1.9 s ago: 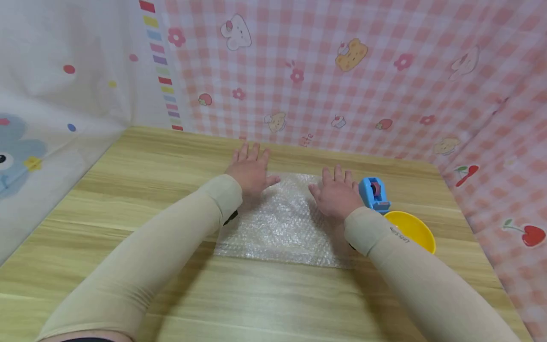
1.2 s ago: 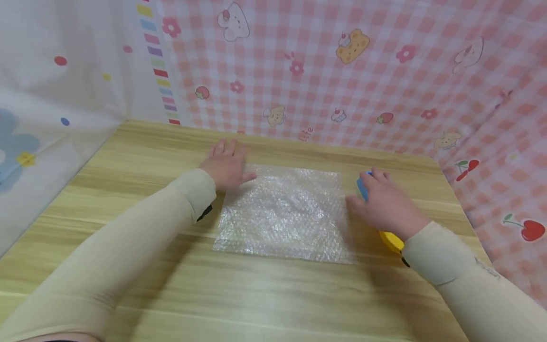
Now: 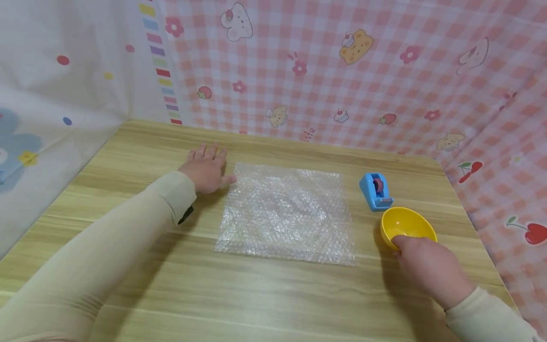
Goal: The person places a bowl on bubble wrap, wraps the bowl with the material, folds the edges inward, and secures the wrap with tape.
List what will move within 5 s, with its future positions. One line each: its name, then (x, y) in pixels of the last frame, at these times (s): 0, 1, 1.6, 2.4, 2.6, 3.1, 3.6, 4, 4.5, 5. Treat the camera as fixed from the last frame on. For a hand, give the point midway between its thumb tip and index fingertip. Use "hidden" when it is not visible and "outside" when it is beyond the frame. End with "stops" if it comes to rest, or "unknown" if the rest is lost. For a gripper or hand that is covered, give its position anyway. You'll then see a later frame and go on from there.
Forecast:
yellow bowl: (409, 230) (344, 194) (291, 189) (290, 191) (292, 191) stops
left hand: (231, 164) (232, 168) (235, 174) (240, 175) (241, 177) (244, 175) (257, 173) (262, 181) (270, 191) (273, 197)
right hand: (387, 249) (340, 224) (292, 217) (292, 223) (293, 223) (293, 223) (292, 223) (291, 224) (295, 221) (295, 221)

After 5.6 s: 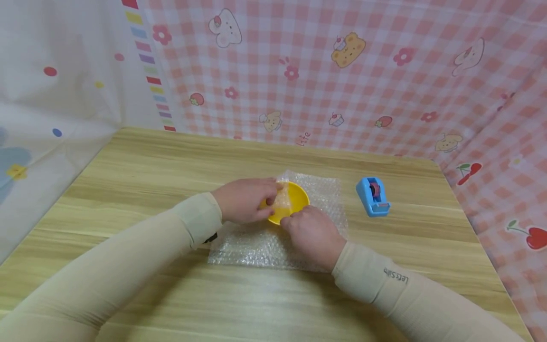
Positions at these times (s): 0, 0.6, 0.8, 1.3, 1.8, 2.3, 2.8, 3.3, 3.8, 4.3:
right hand: (290, 230) (293, 219) (309, 195) (328, 185) (331, 193) (329, 194) (327, 193) (330, 179) (312, 191) (294, 196)

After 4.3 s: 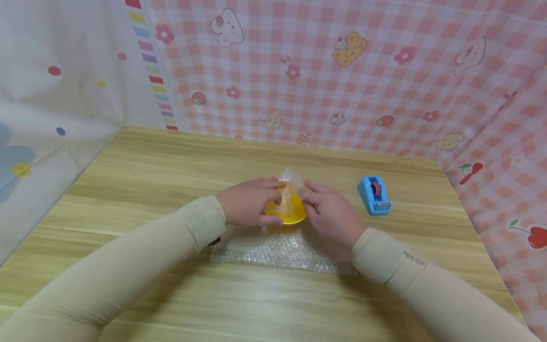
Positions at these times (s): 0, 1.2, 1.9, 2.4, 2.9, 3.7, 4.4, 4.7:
left hand: (278, 213) (277, 210) (278, 212) (277, 207) (272, 203) (278, 202) (288, 200) (290, 201)
right hand: (295, 195) (282, 201) (281, 202) (279, 198) unknown

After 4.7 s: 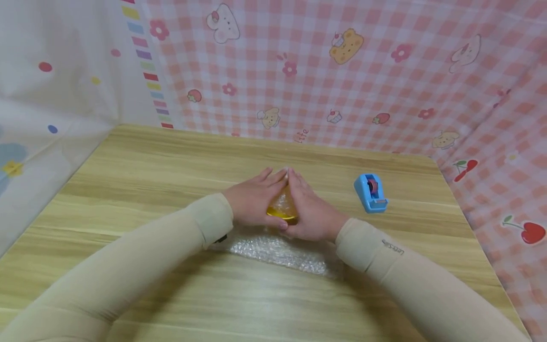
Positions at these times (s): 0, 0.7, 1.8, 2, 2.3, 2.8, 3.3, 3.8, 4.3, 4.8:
clear bubble wrap sheet: (278, 234) hidden (280, 227) (277, 226) (276, 226) (274, 226) (275, 224) (275, 224) (275, 224) (267, 223)
right hand: (282, 197) (321, 235) (318, 217) (311, 210) (303, 204) (291, 195) (284, 191) (281, 190) (280, 178) (277, 180)

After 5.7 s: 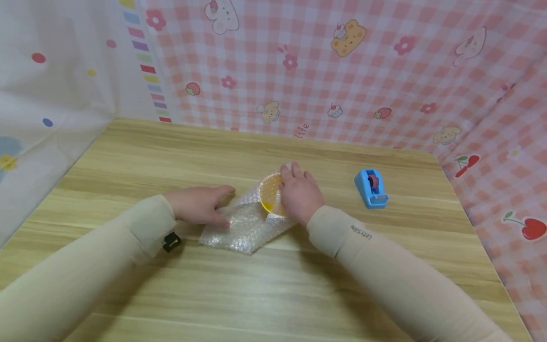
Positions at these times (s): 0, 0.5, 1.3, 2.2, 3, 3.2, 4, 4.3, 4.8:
clear bubble wrap sheet: (260, 216) (259, 215) (263, 211) (266, 209) (271, 208) (272, 208) (273, 205) stops
left hand: (233, 205) (221, 221) (234, 206) (248, 187) (259, 183) (260, 185) (265, 190) stops

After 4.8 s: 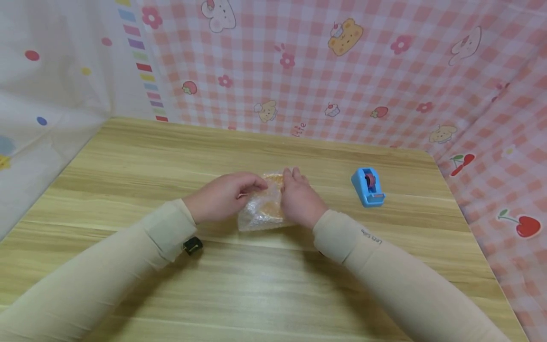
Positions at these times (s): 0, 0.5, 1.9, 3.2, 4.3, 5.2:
left hand: (259, 191) (259, 205) (274, 203) unknown
right hand: (283, 177) (284, 179) (282, 182) (282, 182) (308, 187) (372, 181)

